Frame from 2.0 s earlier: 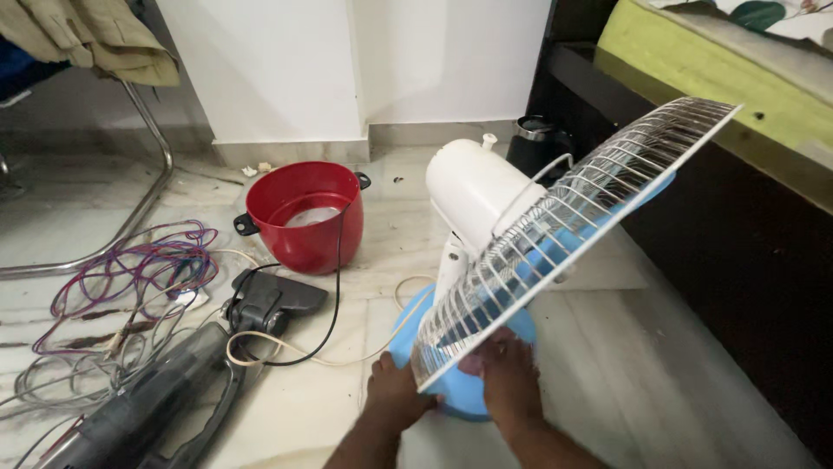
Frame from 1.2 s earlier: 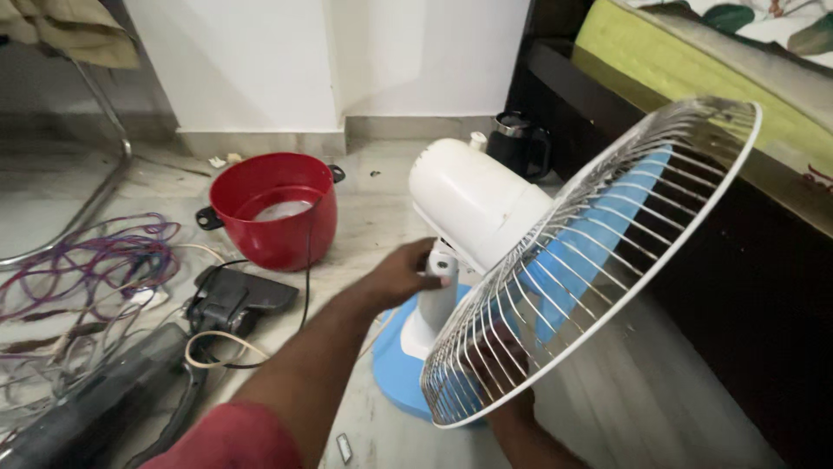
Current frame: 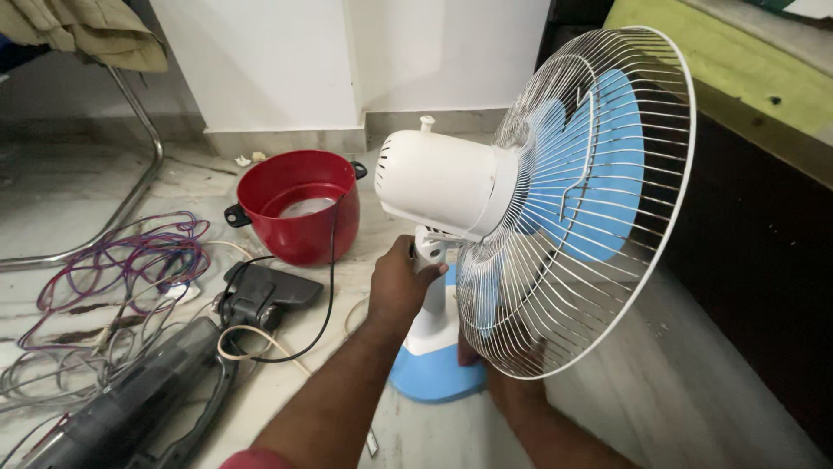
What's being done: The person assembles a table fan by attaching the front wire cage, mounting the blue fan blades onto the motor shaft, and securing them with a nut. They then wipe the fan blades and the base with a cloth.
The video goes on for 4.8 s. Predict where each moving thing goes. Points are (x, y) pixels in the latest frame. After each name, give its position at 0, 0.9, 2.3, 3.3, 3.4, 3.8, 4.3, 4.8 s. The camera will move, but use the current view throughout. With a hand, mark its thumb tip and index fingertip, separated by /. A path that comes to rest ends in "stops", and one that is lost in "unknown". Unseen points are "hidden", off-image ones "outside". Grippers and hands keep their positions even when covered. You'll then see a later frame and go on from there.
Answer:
blue and white table fan: (508, 221) (518, 220) (509, 211) (511, 217) (501, 213) (505, 212) (501, 211) (492, 204)
mauve cleaning cloth: (474, 347) (407, 356) (426, 361) (457, 364) (477, 368) (553, 358) (573, 263) (576, 241)
left hand: (444, 268)/(419, 246) (350, 347)/(358, 339) (400, 321)/(391, 296) (395, 334)/(389, 308) (407, 318)/(396, 287) (439, 292)/(408, 244) (442, 263)/(419, 242) (446, 251)/(419, 228)
right hand: (486, 349)/(492, 324) (412, 393)/(393, 365) (432, 389)/(412, 363) (449, 358)/(440, 364) (472, 350)/(465, 358) (524, 311)/(516, 325) (591, 233)/(572, 234) (589, 223)/(574, 225)

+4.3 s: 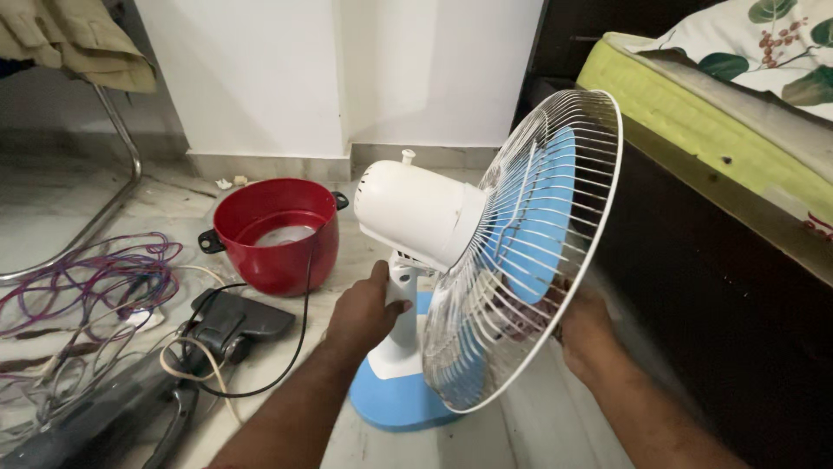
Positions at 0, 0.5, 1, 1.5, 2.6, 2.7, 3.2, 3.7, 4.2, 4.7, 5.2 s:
blue and white table fan: (466, 254) (458, 247) (434, 281) (433, 291) (422, 314) (420, 316) (412, 320) (425, 298) (426, 305) (423, 300) (428, 296)
mauve cleaning cloth: (534, 310) (536, 289) (541, 266) (464, 290) (471, 292) (473, 289) (419, 284) (330, 294) (288, 310) (448, 349) (407, 368)
left hand: (406, 304)/(383, 281) (410, 291)/(384, 267) (404, 273)/(399, 260) (303, 213)/(324, 210) (371, 367)/(387, 306) (360, 364)/(382, 306) (345, 359)/(350, 319) (292, 348)/(267, 327) (289, 348)/(281, 316) (296, 353)/(286, 364) (301, 353)/(297, 384)
right hand: (551, 281)/(533, 280) (549, 272)/(535, 273) (545, 265)/(555, 238) (477, 334)/(464, 284) (476, 340)/(474, 291) (478, 332)/(470, 287) (438, 324)/(416, 279) (346, 354)/(322, 313) (292, 369)/(270, 321) (454, 371)/(432, 359) (416, 356)/(414, 332)

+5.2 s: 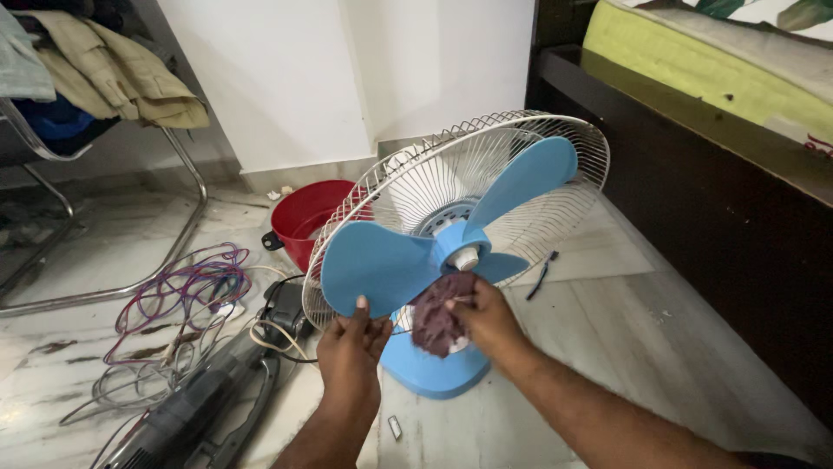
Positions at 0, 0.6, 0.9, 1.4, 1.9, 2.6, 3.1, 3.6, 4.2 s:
mauve cleaning cloth: (441, 313) (409, 258) (395, 292) (521, 272) (493, 249) (466, 238) (431, 246) (478, 287) (472, 324)
left hand: (357, 302)/(357, 325) (379, 311)/(378, 319) (373, 317)/(372, 314) (394, 329)/(380, 317) (395, 292)/(398, 273) (389, 303)/(400, 291) (394, 308)/(404, 296) (403, 321)/(409, 305) (459, 393)/(394, 354)
right hand: (447, 302)/(444, 285) (413, 292)/(411, 261) (400, 324)/(384, 299) (538, 251)/(533, 241) (488, 266)/(493, 239) (463, 266)/(445, 244) (445, 273)/(422, 253) (479, 300)/(471, 293) (479, 334)/(469, 322)

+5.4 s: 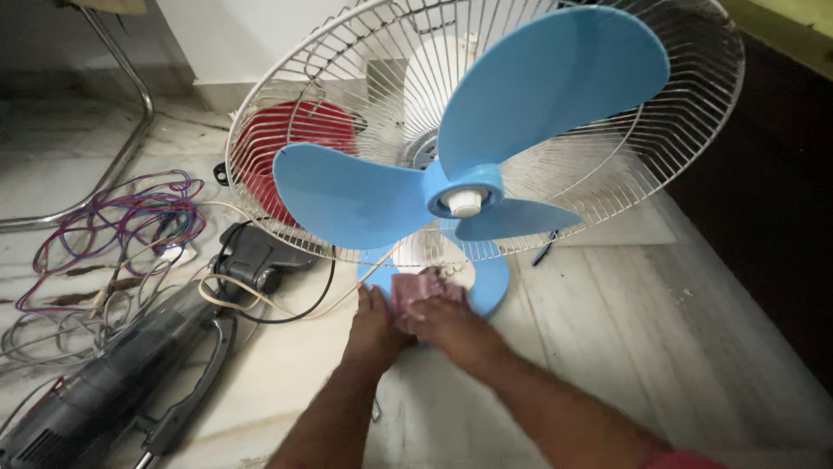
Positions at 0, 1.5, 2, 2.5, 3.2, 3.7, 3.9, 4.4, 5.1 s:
blue and white table fan: (458, 195) (452, 195) (449, 195) (408, 207) (417, 200) (414, 195) (412, 194) (417, 193) (432, 197)
mauve cleaning cloth: (423, 293) (447, 277) (483, 261) (470, 292) (487, 294) (559, 212) (586, 161) outside (194, 67)
left hand: (414, 336)/(369, 286) (435, 338)/(403, 282) (431, 340)/(400, 281) (387, 346)/(380, 283) (352, 258)/(349, 260) (352, 268)/(349, 271) (352, 272)/(349, 272) (354, 275)/(349, 274) (352, 267)/(340, 254)
right hand: (429, 335)/(401, 324) (456, 304)/(426, 286) (498, 279)/(481, 261) (493, 318)/(473, 285) (484, 266)/(479, 272) (573, 194)/(552, 190) (625, 148)/(593, 132) outside (140, 214)/(143, 205)

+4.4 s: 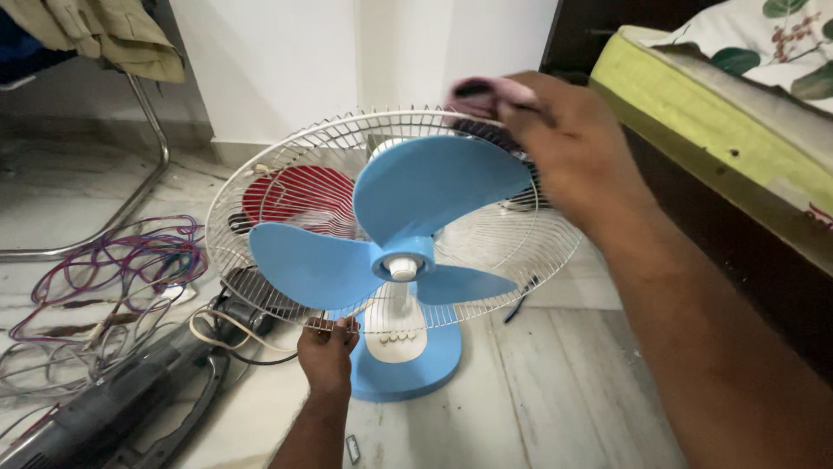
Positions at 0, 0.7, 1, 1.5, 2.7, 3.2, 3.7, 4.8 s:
blue and white table fan: (404, 254) (415, 259) (413, 268) (414, 269) (408, 264) (406, 261) (409, 261) (414, 258)
mauve cleaning cloth: (488, 102) (259, 169) (267, 147) (566, 226) (474, 300) (520, 273) (409, 282) (369, 249)
left hand: (343, 322)/(339, 321) (342, 315)/(333, 302) (335, 317)/(328, 308) (340, 321)/(336, 317) (428, 333)/(430, 331) (392, 287)/(391, 291) (363, 277)/(360, 254) (363, 276)/(356, 252)
right hand: (503, 106)/(481, 95) (205, 263)/(206, 256) (300, 180)/(300, 148) (597, 233)/(589, 239) (491, 295)/(487, 281) (557, 268)/(548, 260) (410, 293)/(422, 253) (373, 280)/(344, 251)

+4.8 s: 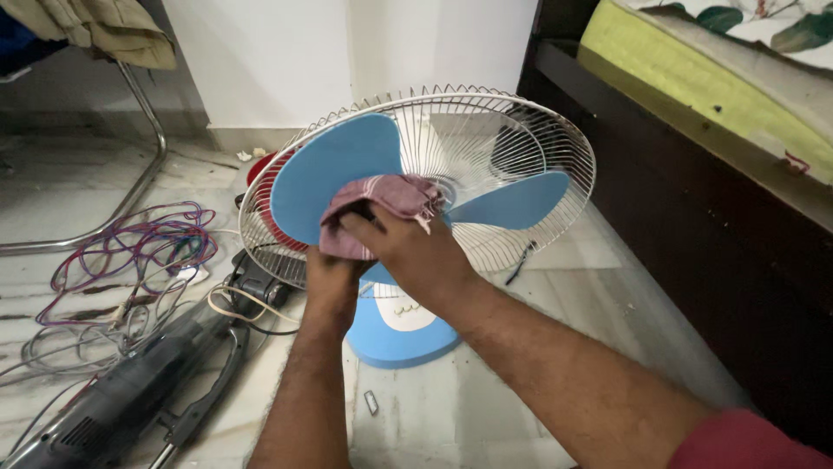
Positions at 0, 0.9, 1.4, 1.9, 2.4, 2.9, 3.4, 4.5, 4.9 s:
mauve cleaning cloth: (371, 208) (416, 208) (409, 258) (470, 258) (458, 257) (485, 275) (455, 299) (466, 290) (467, 299)
left hand: (366, 239)/(357, 217) (376, 239)/(366, 213) (377, 242)/(378, 236) (376, 244)/(380, 237) (378, 244)/(380, 234) (377, 245)/(379, 237) (412, 268)/(432, 287) (441, 312)/(420, 307) (436, 299)/(424, 288)
right hand: (377, 238)/(347, 212) (417, 233)/(420, 205) (419, 291)/(413, 281) (477, 269)/(470, 255) (443, 264)/(444, 256) (513, 239)/(484, 232) (474, 294)/(460, 280) (491, 282)/(484, 271) (492, 283)/(473, 274)

